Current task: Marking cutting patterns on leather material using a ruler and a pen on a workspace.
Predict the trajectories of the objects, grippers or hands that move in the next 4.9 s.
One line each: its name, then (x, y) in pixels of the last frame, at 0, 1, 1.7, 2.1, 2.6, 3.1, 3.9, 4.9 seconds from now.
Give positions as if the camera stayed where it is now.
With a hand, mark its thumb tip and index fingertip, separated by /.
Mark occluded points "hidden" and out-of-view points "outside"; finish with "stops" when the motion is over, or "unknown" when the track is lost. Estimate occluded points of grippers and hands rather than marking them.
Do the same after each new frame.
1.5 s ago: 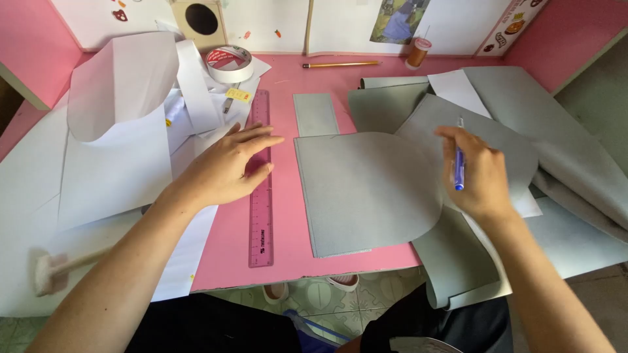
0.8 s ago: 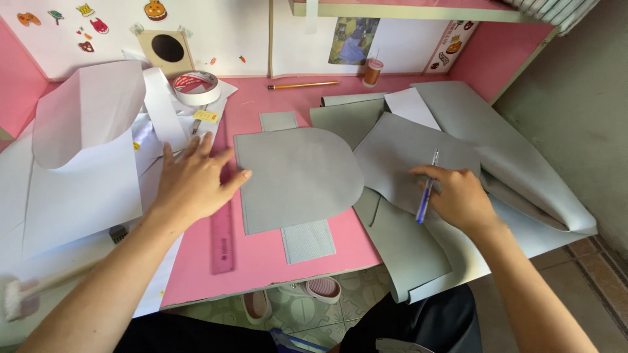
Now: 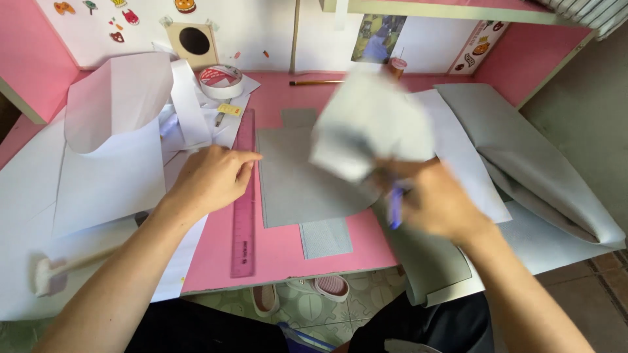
pink transparent ruler: (244, 191) (224, 161) (288, 194) stops
blue pen: (395, 201) (358, 195) (360, 193) (365, 191) (363, 189) (364, 190) (333, 160) (326, 173)
rounded grey leather piece: (373, 126) (348, 186) (347, 182) (341, 178) stops
left hand: (240, 164)/(260, 160) (223, 253)/(255, 180) (291, 247)/(295, 169) (287, 251)/(287, 170) stops
right hand: (379, 192)/(368, 181) (338, 215)/(334, 180) (339, 213)/(334, 179) (343, 209)/(339, 175) (343, 210)/(337, 176) (344, 208)/(339, 176) (308, 161)/(314, 172) (298, 175)/(306, 180)

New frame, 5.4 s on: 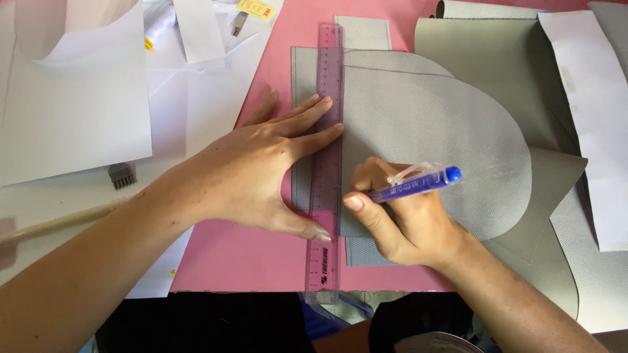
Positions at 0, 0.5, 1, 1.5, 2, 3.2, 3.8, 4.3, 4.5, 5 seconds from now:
pink transparent ruler: (327, 162) (326, 162) (330, 161) (332, 161) (333, 164) (339, 164) (338, 163) (219, 175) (202, 163) (265, 191)
blue pen: (404, 188) (406, 178) (400, 180) (411, 171) (404, 165) (390, 174) (379, 173) (422, 135) (445, 132) (538, 167)
left hand: (323, 246)/(341, 126) (323, 246)/(339, 125) (321, 245)/(340, 126) (322, 246)/(339, 124) (323, 245)/(338, 125) (322, 242)/(338, 126) (323, 243)/(339, 126) (290, 155)/(273, 120) (264, 117)/(262, 96) (274, 111)/(286, 81)
right hand: (353, 197)/(360, 202) (356, 196)/(359, 203) (351, 196)/(355, 202) (363, 188)/(362, 200) (356, 179)/(357, 192) (348, 196)/(357, 208) (347, 200)/(360, 217) (390, 105)/(372, 96) (414, 106)/(398, 84) (495, 167)/(533, 147)

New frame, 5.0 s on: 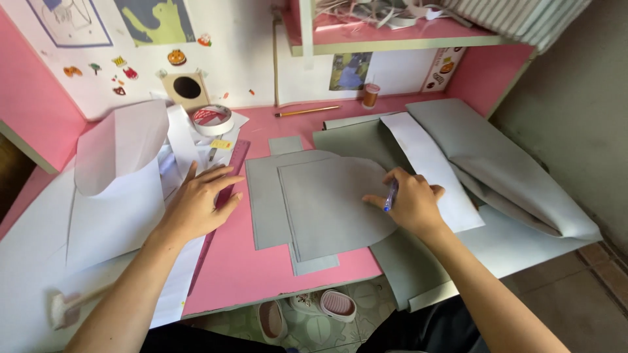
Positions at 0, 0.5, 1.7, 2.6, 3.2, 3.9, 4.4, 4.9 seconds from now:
pink transparent ruler: (218, 214) (218, 214) (218, 214) (218, 214) (225, 236) (294, 191) (269, 154) (266, 157)
blue pen: (391, 195) (450, 144) (394, 197) (341, 200) (326, 203) (326, 140) (322, 129) (321, 128)
rounded grey leather piece: (339, 206) (349, 175) (307, 237) (320, 229) (333, 218) (340, 203) stops
left hand: (238, 197)/(242, 181) (260, 189)/(249, 167) (318, 182)/(320, 148) (237, 193)/(230, 185) (240, 196)/(233, 186) (302, 199)/(275, 153) (292, 223)/(276, 153) (289, 233)/(277, 156)
right hand: (368, 201)/(386, 186) (398, 141)/(413, 127) (377, 204)/(389, 179) (325, 197)/(325, 178) (310, 214)/(307, 189) (308, 134)/(299, 129) (305, 128)/(295, 142) (304, 129)/(297, 140)

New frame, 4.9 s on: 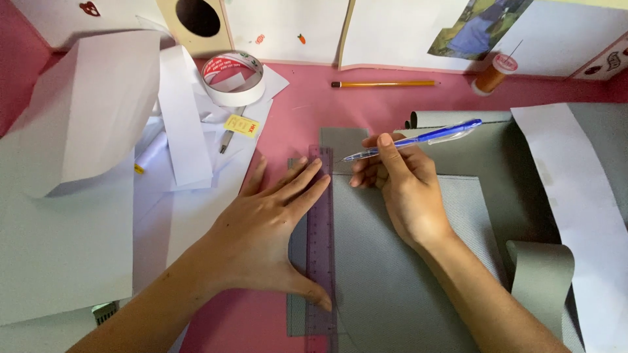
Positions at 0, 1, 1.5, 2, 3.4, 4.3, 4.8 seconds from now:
pink transparent ruler: (320, 257) (322, 240) (317, 246) (316, 271) (294, 328) (301, 328) (306, 340)
blue pen: (414, 140) (405, 144) (390, 153) (367, 174) (386, 236) (390, 207) (375, 147)
right hand: (384, 137)/(365, 148) (359, 153)/(359, 159) (346, 162)/(347, 167) (335, 175)/(337, 175) (338, 262)/(342, 264) (343, 233)/(349, 238) (340, 170)/(346, 190)

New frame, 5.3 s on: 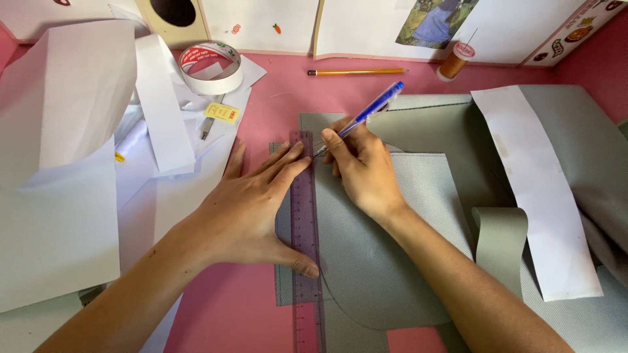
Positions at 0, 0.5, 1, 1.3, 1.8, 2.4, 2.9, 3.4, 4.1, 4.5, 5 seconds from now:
pink transparent ruler: (306, 240) (306, 241) (308, 241) (293, 260) (276, 281) outside (335, 264) (311, 264) (306, 236) (306, 231) (307, 229)
blue pen: (360, 119) (359, 125) (393, 116) (397, 112) (391, 113) (399, 112) (407, 113) (393, 112) (392, 115) (391, 116) (386, 119)
left hand: (317, 278)/(307, 157) (316, 279)/(307, 155) (317, 278)/(310, 156) (296, 277)/(315, 174) (301, 217)/(281, 194) (423, 324)/outside (355, 237)/(291, 159) (323, 278)/(315, 164) (311, 275)/(311, 159) stops
right hand: (325, 131)/(324, 140) (323, 138)/(322, 142) (359, 117)/(358, 132) (366, 111)/(362, 128) (360, 114)/(354, 129) (370, 112)/(363, 126) (376, 109)/(369, 121) (361, 114)/(355, 128) (355, 119)/(355, 130) (356, 120)/(353, 130) (344, 126)/(342, 133)

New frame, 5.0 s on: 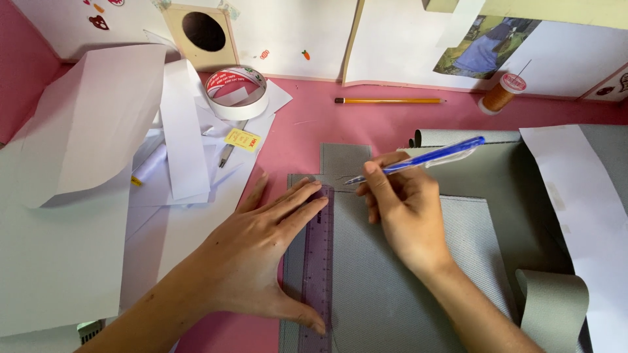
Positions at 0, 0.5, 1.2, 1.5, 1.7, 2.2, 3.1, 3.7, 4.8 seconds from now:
blue pen: (416, 161) (396, 167) (378, 183) (375, 185) (375, 185) (377, 185) (402, 164) (391, 169) (383, 196)
right hand: (368, 165)/(366, 173) (350, 175)/(349, 194) (341, 188)/(342, 188) (340, 189)/(340, 189) (339, 189)/(339, 190) (339, 189)/(340, 191) (358, 171)/(356, 178) (348, 179)/(351, 198) (340, 215)/(346, 226)

